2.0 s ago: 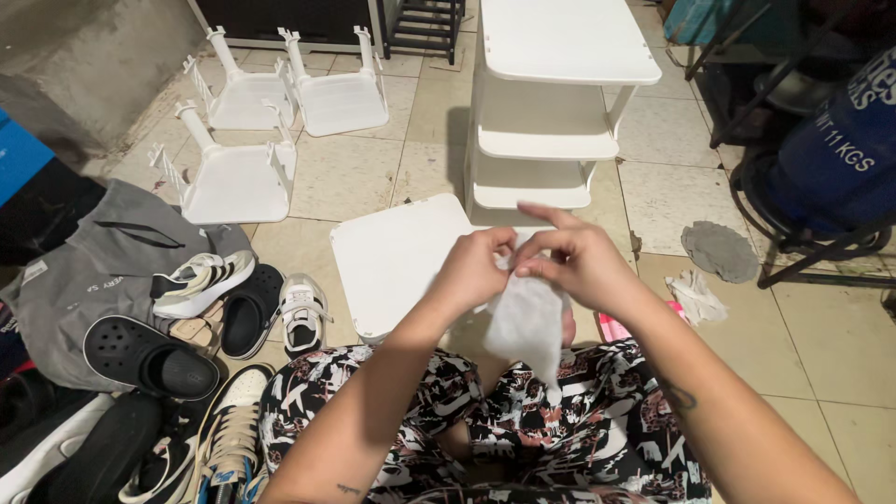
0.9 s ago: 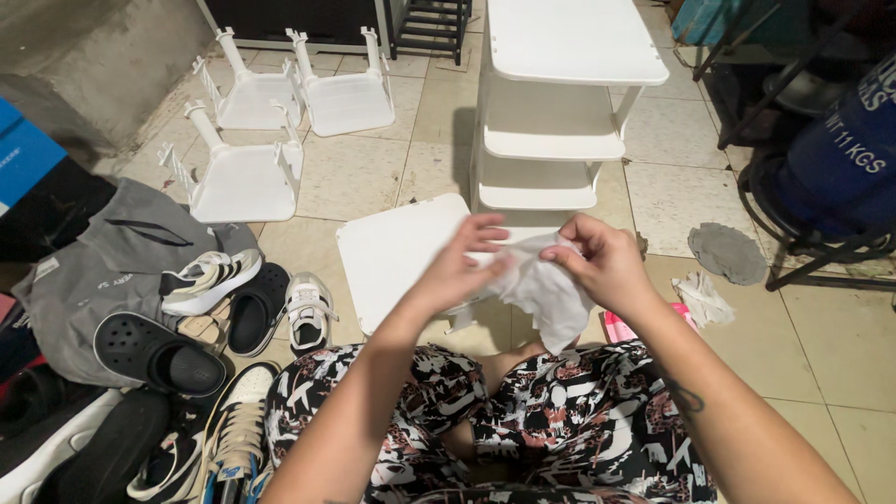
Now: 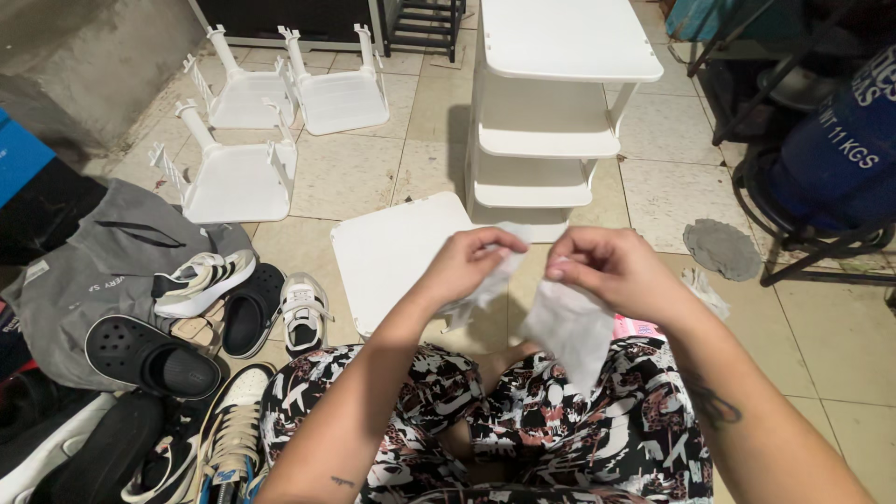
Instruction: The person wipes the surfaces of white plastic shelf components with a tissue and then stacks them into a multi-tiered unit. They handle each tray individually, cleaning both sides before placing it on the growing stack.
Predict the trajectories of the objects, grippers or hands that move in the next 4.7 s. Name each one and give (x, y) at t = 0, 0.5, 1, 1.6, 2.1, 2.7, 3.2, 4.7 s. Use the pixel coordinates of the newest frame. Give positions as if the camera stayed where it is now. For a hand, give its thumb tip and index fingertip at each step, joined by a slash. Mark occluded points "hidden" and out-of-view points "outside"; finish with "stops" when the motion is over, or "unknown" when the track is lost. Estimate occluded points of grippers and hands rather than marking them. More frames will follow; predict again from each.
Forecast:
white wet wipe: (563, 319) (530, 301) (514, 295) (532, 268) (510, 281) (522, 258) (439, 271) (447, 256)
white plastic shelf tray with legs: (396, 258) (396, 258) (396, 258) (396, 258) (396, 258) (412, 262) (425, 236) (572, 249)
left hand: (508, 253)/(523, 248) (524, 267)/(527, 258) (520, 290)/(546, 268) (509, 258)/(519, 262) (495, 270)/(493, 259) (365, 273)/(369, 280) (380, 251)/(401, 257) (503, 340)/(518, 306)
right hand: (553, 274)/(552, 275) (551, 282)/(548, 235) (548, 311)/(529, 257) (558, 270)/(551, 234) (534, 293)/(534, 236) (534, 248)/(528, 240) (444, 288)/(432, 268) (468, 296)/(439, 261)

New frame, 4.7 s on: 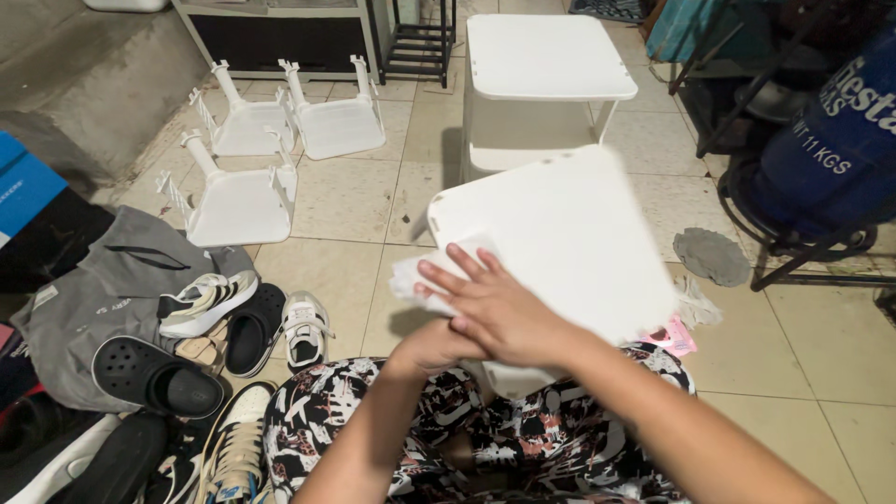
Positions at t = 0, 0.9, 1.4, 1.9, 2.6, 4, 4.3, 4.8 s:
white wet wipe: (437, 272) (490, 196) (577, 179) (499, 193) (473, 305) (458, 293) (568, 212) (555, 232)
white plastic shelf tray with legs: (553, 259) (559, 287) (557, 294) (560, 285) (527, 234) (495, 231) (488, 233) (490, 225)
left hand: (495, 352)/(509, 318) (494, 365)/(503, 314) (495, 373)/(505, 316) (496, 370)/(503, 319) (475, 344)/(494, 295) (435, 332)/(449, 283) (442, 312)/(460, 278) (416, 283)/(449, 259)
right hand: (459, 309)/(430, 276) (490, 241)/(495, 177) (571, 202)/(563, 169) (510, 231)/(495, 199) (513, 326)/(491, 296) (478, 335)/(457, 300) (568, 247)/(565, 209) (573, 258)/(561, 228)

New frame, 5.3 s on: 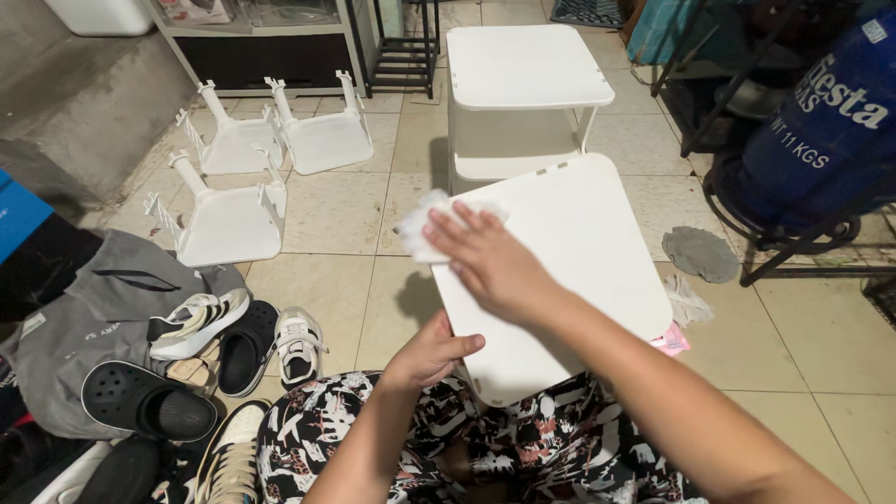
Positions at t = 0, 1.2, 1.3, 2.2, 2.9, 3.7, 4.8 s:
white wet wipe: (437, 227) (563, 233) (568, 202) (575, 227) (527, 228) (505, 255) (500, 316)
white plastic shelf tray with legs: (550, 277) (477, 238) (489, 253) (492, 248) (486, 237) (490, 311) (469, 315)
left hand: (479, 339)/(488, 307) (423, 305)/(433, 271) (435, 315)/(450, 279) (454, 326)/(460, 278) (403, 263)/(428, 251) (481, 288)/(490, 265) (459, 269)/(468, 245)
right hand: (449, 263)/(424, 227) (564, 267)/(569, 229) (572, 231)/(581, 193) (579, 262)/(571, 223) (550, 255)/(540, 225) (551, 263)/(515, 233) (531, 358)/(498, 292)

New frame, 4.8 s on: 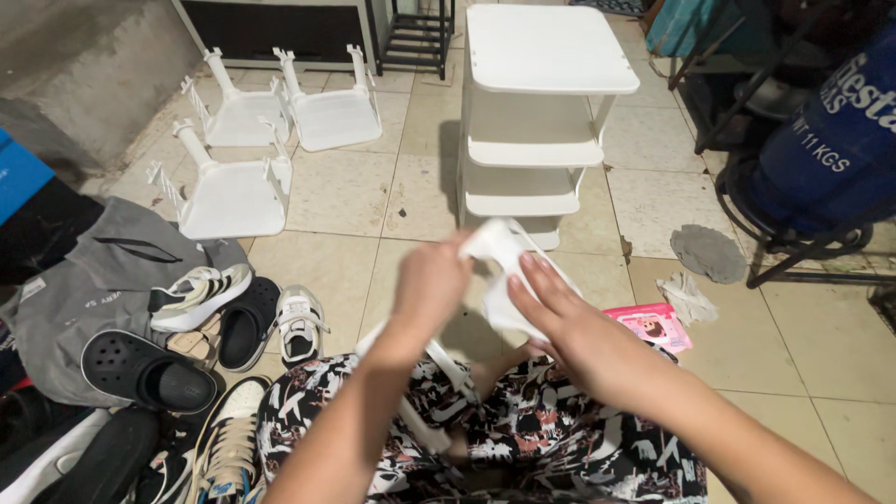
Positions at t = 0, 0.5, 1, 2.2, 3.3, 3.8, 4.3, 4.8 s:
white wet wipe: (508, 304) (542, 337) (581, 290) (573, 255) (646, 211) (566, 197) (613, 201) (590, 285)
white plastic shelf tray with legs: (476, 301) (462, 296) (475, 307) (503, 374) (504, 351) (491, 307) (499, 285) (475, 274)
left hand: (468, 254)/(478, 231) (435, 250)/(445, 228) (422, 258)/(415, 219) (432, 280)/(439, 265) (414, 287)/(417, 273) (401, 288)/(411, 283) (402, 289)/(387, 276) (407, 309)/(388, 298)
right hand: (537, 347)/(508, 279) (584, 357)/(542, 307) (599, 274)/(567, 260) (632, 230)/(577, 250) (650, 228)/(648, 210) (570, 253)/(596, 181) (600, 229)/(614, 174) (608, 282)/(588, 277)

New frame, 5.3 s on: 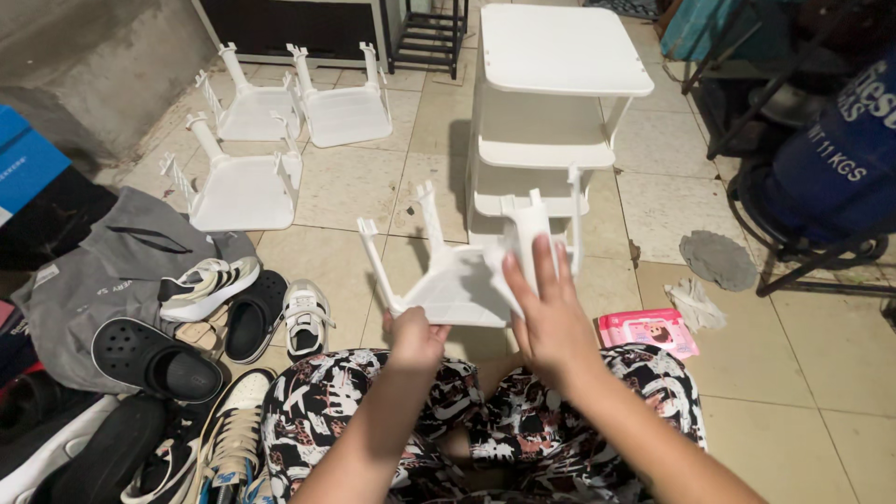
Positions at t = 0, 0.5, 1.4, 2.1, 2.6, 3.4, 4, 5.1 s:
white wet wipe: (515, 266) (515, 229) (526, 290) (585, 210) (508, 303) (595, 236) (523, 291) hidden
white plastic shelf tray with legs: (469, 283) (474, 271) (529, 276) (562, 316) (548, 273) (521, 273) (495, 225) (505, 262)
left hand: (422, 313)/(397, 303) (426, 309)/(396, 302) (453, 282)/(470, 283) (473, 299)/(496, 300) (450, 290)/(468, 279) (452, 279)/(471, 275) (393, 256)/(426, 243) (410, 241)/(441, 242)
right hand: (512, 312)/(503, 257) (521, 269)/(501, 219) (530, 311)/(507, 288) (584, 232)/(595, 198) (530, 344)/(496, 303) (574, 256)/(602, 230) (534, 319)/(522, 268) (582, 353)/(549, 329)

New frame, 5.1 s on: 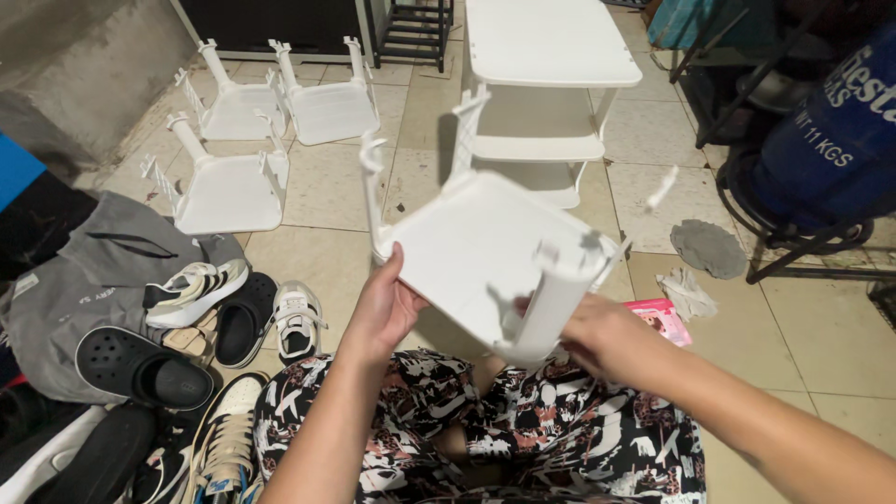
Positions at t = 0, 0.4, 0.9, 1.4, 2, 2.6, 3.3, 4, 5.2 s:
white wet wipe: hidden hidden hidden (493, 248) (607, 152) (574, 182) (540, 297) (561, 274) (523, 255)
white plastic shelf tray with legs: (490, 259) (549, 243) (539, 288) (559, 296) (544, 280) (515, 259) (509, 257) (479, 245) (518, 265)
left hand: (393, 241)/(425, 241) (420, 278)/(426, 250) (454, 322)/(470, 297) (517, 362)/(511, 335) (503, 349)/(500, 312) (480, 341)/(475, 299) (439, 297)/(452, 269) (427, 296)/(431, 259) (461, 347)/(458, 273)
right hand: (570, 347)/(536, 325) (653, 203)/(647, 178) (640, 225)/(623, 220) (494, 303)/(479, 249) (567, 204)/(605, 160) (565, 221)/(579, 173) (555, 338)/(546, 287) (554, 314)/(555, 261) (526, 317)/(524, 245)

